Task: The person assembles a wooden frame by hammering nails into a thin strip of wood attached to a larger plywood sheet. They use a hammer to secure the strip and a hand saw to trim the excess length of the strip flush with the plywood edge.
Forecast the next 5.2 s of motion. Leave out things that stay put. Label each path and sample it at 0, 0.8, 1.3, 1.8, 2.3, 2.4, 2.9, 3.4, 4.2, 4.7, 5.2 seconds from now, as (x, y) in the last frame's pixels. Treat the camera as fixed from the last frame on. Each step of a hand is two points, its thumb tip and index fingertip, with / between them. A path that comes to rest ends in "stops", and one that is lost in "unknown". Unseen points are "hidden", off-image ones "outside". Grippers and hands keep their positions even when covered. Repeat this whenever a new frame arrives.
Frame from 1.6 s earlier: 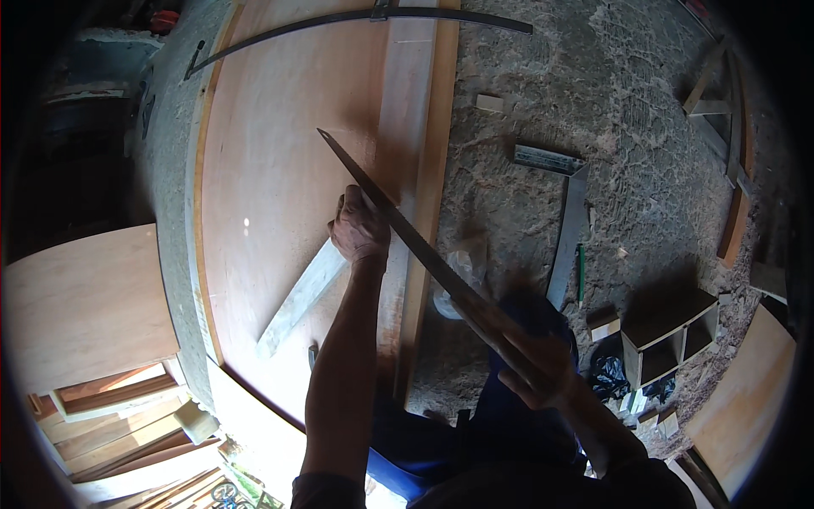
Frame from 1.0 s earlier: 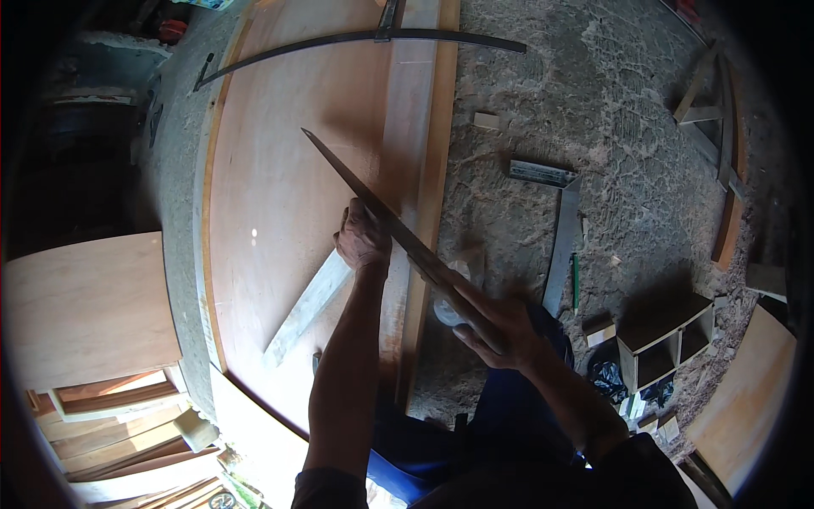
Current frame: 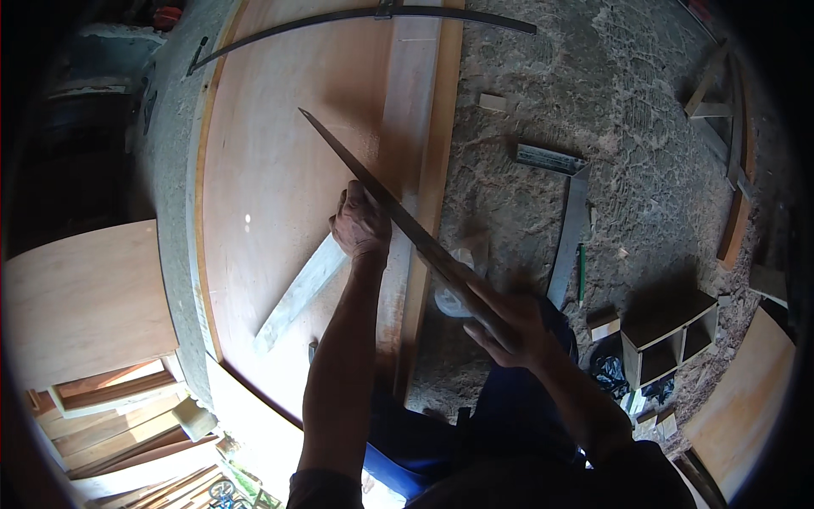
hand saw with wooden handle: (407, 224) (389, 209) (407, 234) (422, 252) (389, 208) (397, 216) (425, 249) (402, 223) (396, 208) (407, 223) (430, 247)
right hand: (469, 329)/(461, 281) (457, 319)/(452, 268) (471, 337)/(468, 290) (481, 350)/(483, 301) (454, 315)/(449, 268) (461, 321)/(455, 275) (480, 345)/(481, 299) (466, 324)/(462, 276) (459, 318)/(455, 268) (465, 321)/(468, 271) (475, 334)/(481, 286)

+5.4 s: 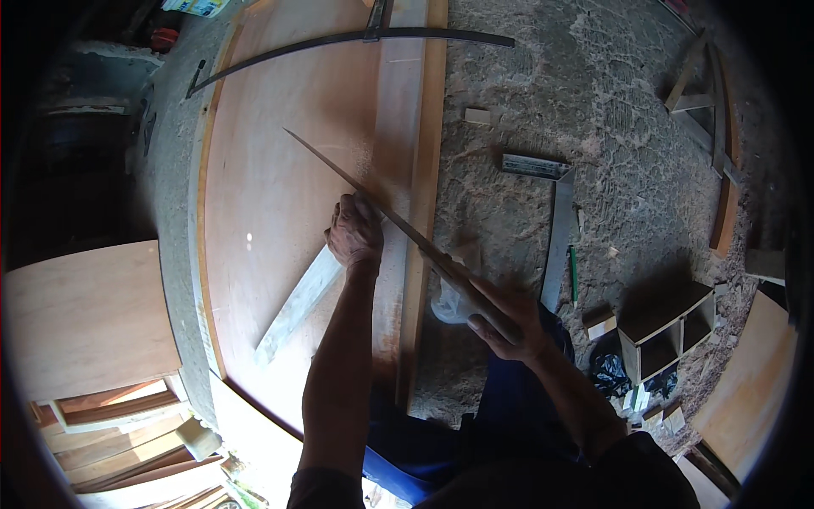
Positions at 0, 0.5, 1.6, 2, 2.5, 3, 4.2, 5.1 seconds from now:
hand saw with wooden handle: (407, 230) (390, 166) (405, 140) stops
pale wooden strip: (313, 286) (294, 294) (292, 382) (288, 378) (292, 376) (292, 373) (287, 380) (289, 384)
green-handled hammer: (317, 366) (317, 366) (345, 361) (350, 350) (351, 348) (359, 391) stops
left hand: (361, 197)/(357, 204) (319, 287)/(289, 255) (296, 380)/(311, 381) (290, 378)/(304, 379) (294, 373)/(308, 375) (293, 374)/(307, 379) (309, 384)/(321, 378) (330, 401)/(348, 390)
right hand: (466, 319)/(468, 274) (464, 243)/(425, 236) (345, 371)/(332, 353) (365, 365)/(350, 345) (366, 361)/(361, 347) (366, 405)/(365, 390) (374, 402)/(371, 387) (369, 405)/(365, 389)

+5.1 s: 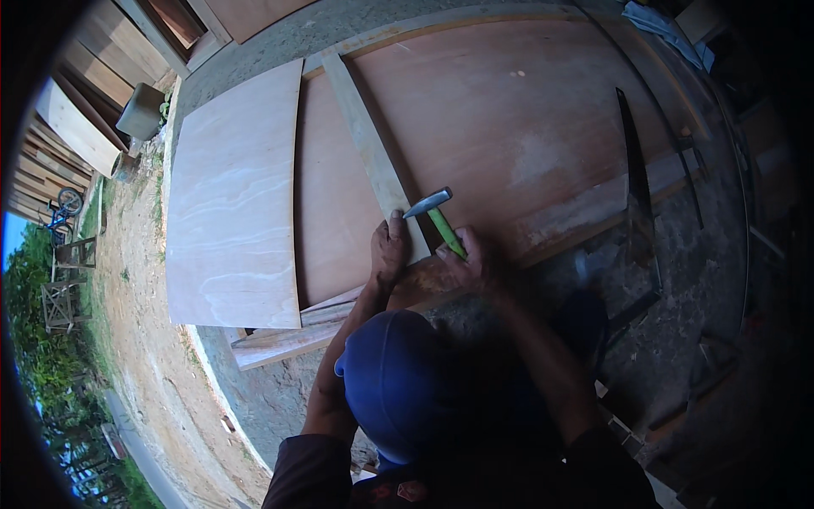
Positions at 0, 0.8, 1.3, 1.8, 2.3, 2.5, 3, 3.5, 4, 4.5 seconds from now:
green-handled hammer: (446, 233) (463, 276) (461, 282) (442, 273) (369, 81) (342, 45) (341, 44) (339, 45) (341, 59) (428, 137)
left hand: (392, 210)/(400, 224) (397, 212)/(400, 227) (400, 212)/(400, 229) (407, 180)/(353, 154) (410, 183)/(363, 156) (412, 186)/(365, 159) (415, 185)/(369, 159) (411, 186)/(369, 159) (408, 188)/(369, 160) (399, 186)/(359, 158)
right hand: (439, 254)/(450, 239) (470, 287)/(478, 267) (469, 296)/(471, 287) (454, 293)/(453, 262) (388, 105)/(385, 83) (357, 67)/(355, 47) (356, 61)/(350, 43) (360, 70)/(353, 52) (362, 72)/(355, 54) (431, 170)/(430, 151)

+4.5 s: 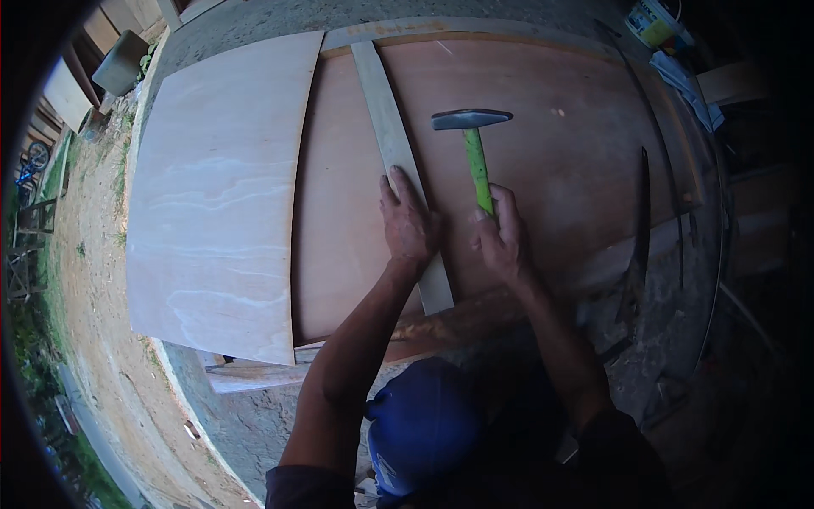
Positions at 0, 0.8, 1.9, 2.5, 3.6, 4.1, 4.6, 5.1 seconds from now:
pale wooden strip: (401, 169) (409, 173) (413, 169) (409, 173) (417, 176) (412, 170) (429, 159) (429, 159)
green-handled hammer: (480, 174) (464, 347) (471, 362) (467, 347) (520, 323) (501, 224) (392, 118) (413, 112)
left hand: (427, 213)/(389, 171) (434, 209)/(397, 165) (434, 210)/(400, 168) (435, 209)/(397, 167) (440, 303)/(417, 251) (442, 308)/(419, 257) (442, 309)/(418, 261) (448, 309)/(428, 257)
right hand: (477, 213)/(476, 189) (456, 368)/(464, 334) (454, 371)/(467, 339) (459, 363)/(465, 327) (495, 335)/(503, 310) (482, 255)/(489, 227) (416, 168)/(408, 131) (423, 158)/(427, 126)

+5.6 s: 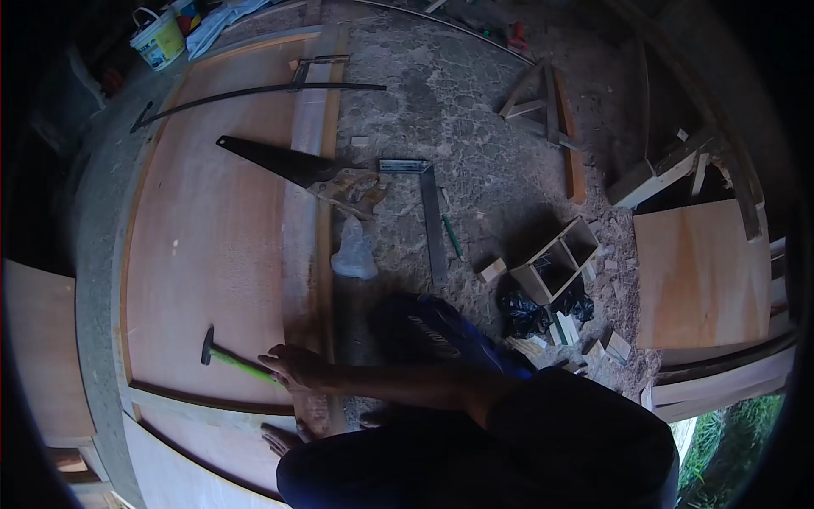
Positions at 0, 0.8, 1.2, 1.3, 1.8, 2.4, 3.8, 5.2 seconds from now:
left hand: (302, 418)/(263, 420) (329, 341)/(303, 294) (350, 368)/(332, 333) (350, 369)/(332, 334) (351, 375)/(332, 339) (346, 375)/(329, 339) (355, 377)/(336, 336) (363, 379)/(344, 336)
right hand: (283, 368)/(271, 352) (549, 285)/(547, 283) (551, 285)/(551, 281) (551, 284)/(552, 280) (553, 287)/(549, 283) (556, 280)/(550, 277) (557, 273)/(560, 270) (565, 271)/(569, 277)

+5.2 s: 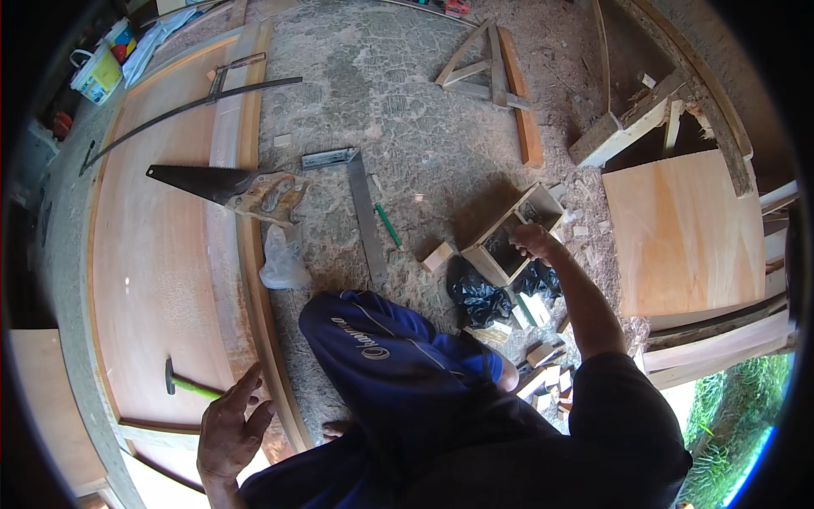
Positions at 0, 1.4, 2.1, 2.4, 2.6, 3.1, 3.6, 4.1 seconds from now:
bunch of metal nails: hidden (310, 257) (309, 261) (311, 264) hidden hidden hidden (325, 232)
left hand: (276, 406)/(253, 366) (250, 259)/(301, 205) (258, 249)/(301, 213) (269, 250)/(303, 220) (277, 257)/(295, 249) (283, 272)/(299, 275) (291, 269)/(304, 272) (328, 246)/(326, 239)
right hand: (507, 239)/(513, 244) (315, 238)/(313, 235) (496, 227)/(502, 222) (392, 244)/(387, 234) (433, 211)/(429, 205) (510, 245)/(509, 243) (507, 244)/(508, 238) (325, 220)/(335, 229)

